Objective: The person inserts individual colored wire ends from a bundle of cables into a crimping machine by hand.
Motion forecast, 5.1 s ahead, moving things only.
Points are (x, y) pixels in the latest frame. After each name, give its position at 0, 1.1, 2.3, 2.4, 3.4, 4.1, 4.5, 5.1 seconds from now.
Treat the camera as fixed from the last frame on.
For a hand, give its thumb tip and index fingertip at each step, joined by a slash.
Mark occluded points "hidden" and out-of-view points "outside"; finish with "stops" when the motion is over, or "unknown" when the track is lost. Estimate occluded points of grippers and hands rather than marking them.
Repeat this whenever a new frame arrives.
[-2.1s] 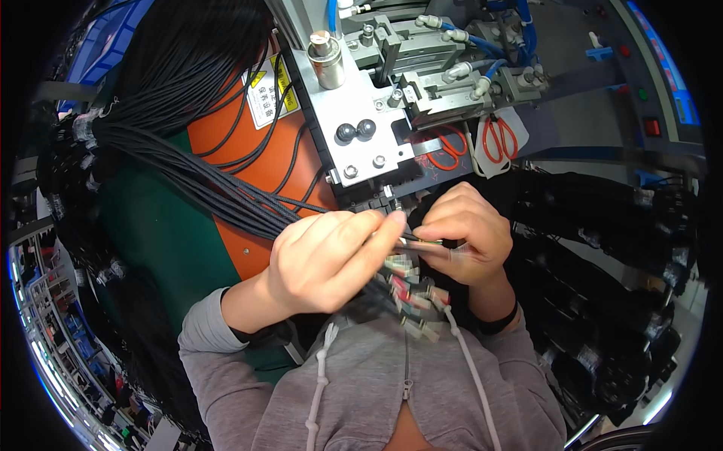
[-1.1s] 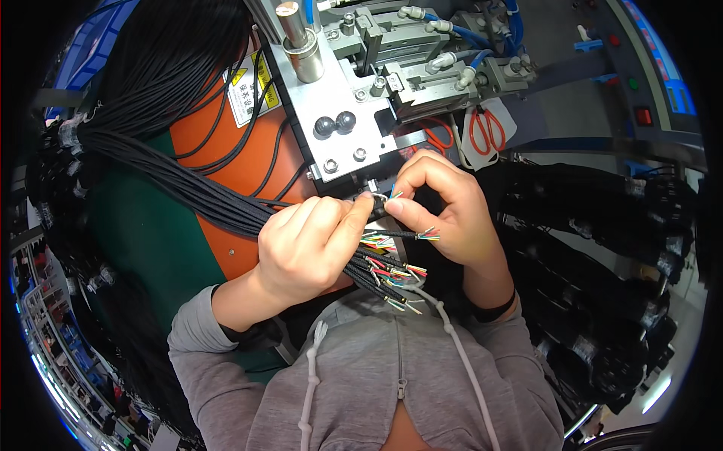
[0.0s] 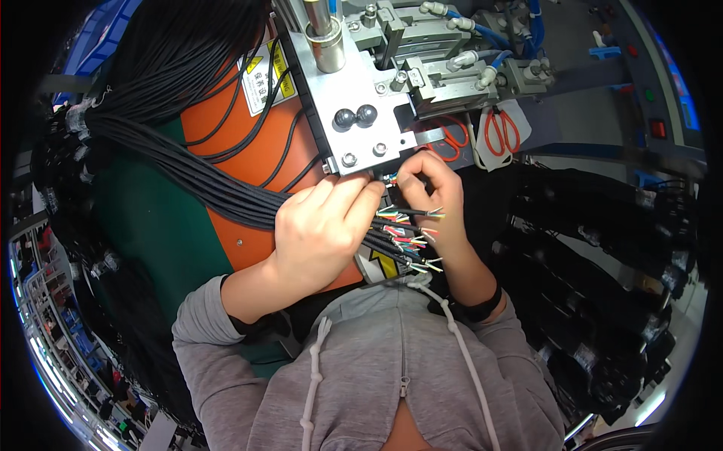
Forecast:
bundle of black cables with colored wire ends: (228, 196) (225, 195) (223, 208) (224, 206) (209, 192) (225, 193) (227, 195) (227, 203)
left hand: (358, 209)/(376, 182) (378, 224)/(377, 202) (357, 223)/(382, 186) (356, 222)/(380, 186) (384, 228)/(394, 206) (367, 212)/(366, 206) (363, 224)/(388, 195) (358, 218)/(376, 184)
right hand: (396, 176)/(400, 176) (381, 221)/(396, 199) (400, 178)/(406, 181) (399, 176)/(407, 180) (410, 228)/(422, 215) (392, 198)/(407, 189) (404, 201)/(412, 197) (399, 177)/(403, 179)

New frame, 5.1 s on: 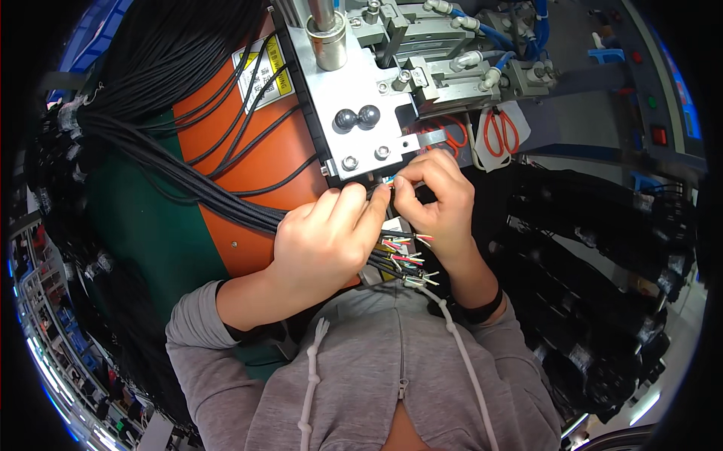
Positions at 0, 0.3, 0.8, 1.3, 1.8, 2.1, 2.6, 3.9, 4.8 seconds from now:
bundle of black cables with colored wire ends: (224, 204) (224, 197) (224, 196) (226, 191) (222, 192) (225, 197) (221, 200) (221, 187) (223, 194)
left hand: (358, 220)/(377, 186) (359, 210)/(373, 185) (363, 216)/(369, 194) (379, 226)/(382, 206) (363, 219)/(379, 194) (362, 228)/(391, 199) (358, 221)/(381, 186) (374, 214)/(371, 199) (361, 225)/(387, 194)
right hand: (400, 179)/(404, 180) (395, 175)/(403, 175) (404, 233)/(411, 220) (394, 223)/(410, 207) (406, 197)/(420, 194) (409, 199)/(421, 195) (399, 177)/(408, 181) (385, 209)/(403, 197) (399, 183)/(409, 184)

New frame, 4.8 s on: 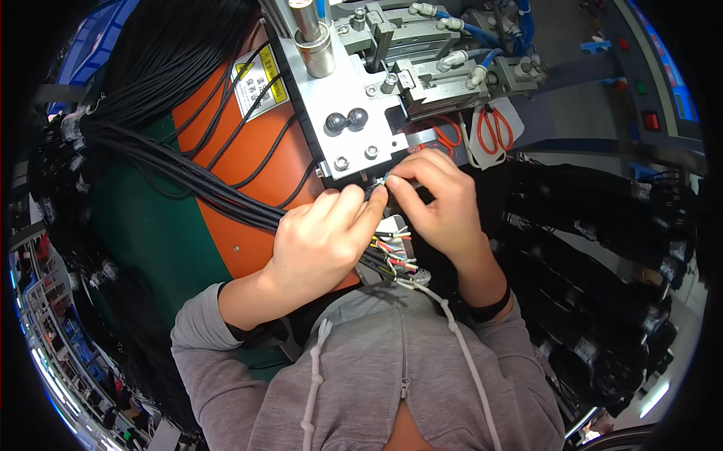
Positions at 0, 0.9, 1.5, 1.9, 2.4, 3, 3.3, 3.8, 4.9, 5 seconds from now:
left hand: (358, 225)/(382, 194) (342, 220)/(349, 197) (376, 222)/(371, 202) (371, 215)/(366, 206) (361, 222)/(382, 198) (356, 215)/(374, 189) (357, 211)/(369, 188) (338, 215)/(342, 194) (371, 224)/(371, 200) (370, 223)/(372, 199)
right hand: (393, 183)/(403, 183) (390, 178)/(400, 173) (384, 218)/(400, 190) (379, 217)/(387, 200) (402, 200)/(409, 198) (390, 179)/(398, 180) (385, 178)/(392, 177) (385, 191)/(385, 181) (386, 212)/(406, 199) (386, 210)/(407, 199)

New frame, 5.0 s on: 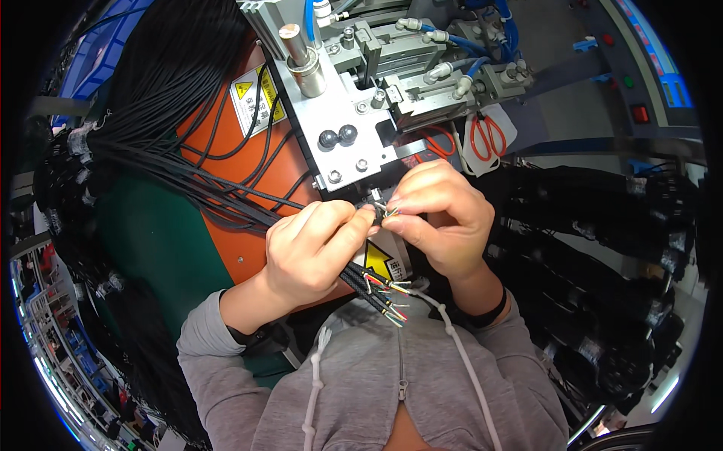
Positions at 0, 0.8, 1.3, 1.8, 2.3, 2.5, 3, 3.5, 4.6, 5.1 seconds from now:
bundle of black cables with colored wire ends: (227, 204) (230, 211) (231, 207) (225, 203) (218, 204) (225, 195) (230, 189) (233, 193) (231, 202) (229, 201)
left hand: (367, 232)/(367, 209) (352, 236)/(379, 203) (354, 225)/(366, 198) (329, 232)/(335, 205) (365, 257)/(377, 241) (375, 243)/(384, 224) (370, 229)/(365, 215) (357, 230)/(364, 211) (355, 230)/(371, 197) (357, 223)/(370, 199)
right hand: (381, 219)/(400, 207) (392, 193)/(399, 192) (387, 189)/(391, 191) (377, 198)/(380, 188) (404, 267)/(413, 254) (392, 265)/(408, 240) (384, 218)/(393, 202) (394, 207)/(405, 203) (386, 188)/(392, 190) (386, 185)/(393, 183)

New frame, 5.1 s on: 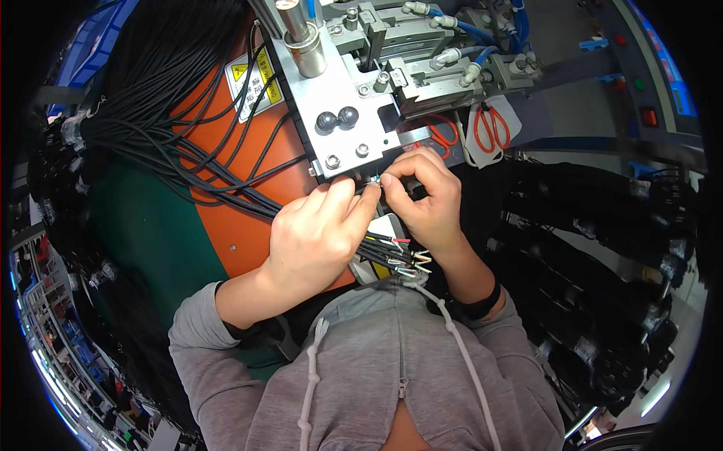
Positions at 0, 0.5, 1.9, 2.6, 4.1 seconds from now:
left hand: (356, 212)/(371, 187) (348, 209)/(370, 183) (360, 219)/(366, 197) (354, 225)/(382, 194) (374, 221)/(381, 201)
right hand: (388, 173)/(394, 172) (381, 174)/(386, 171) (381, 207)/(398, 191) (395, 188)/(405, 189) (395, 233)/(410, 209)

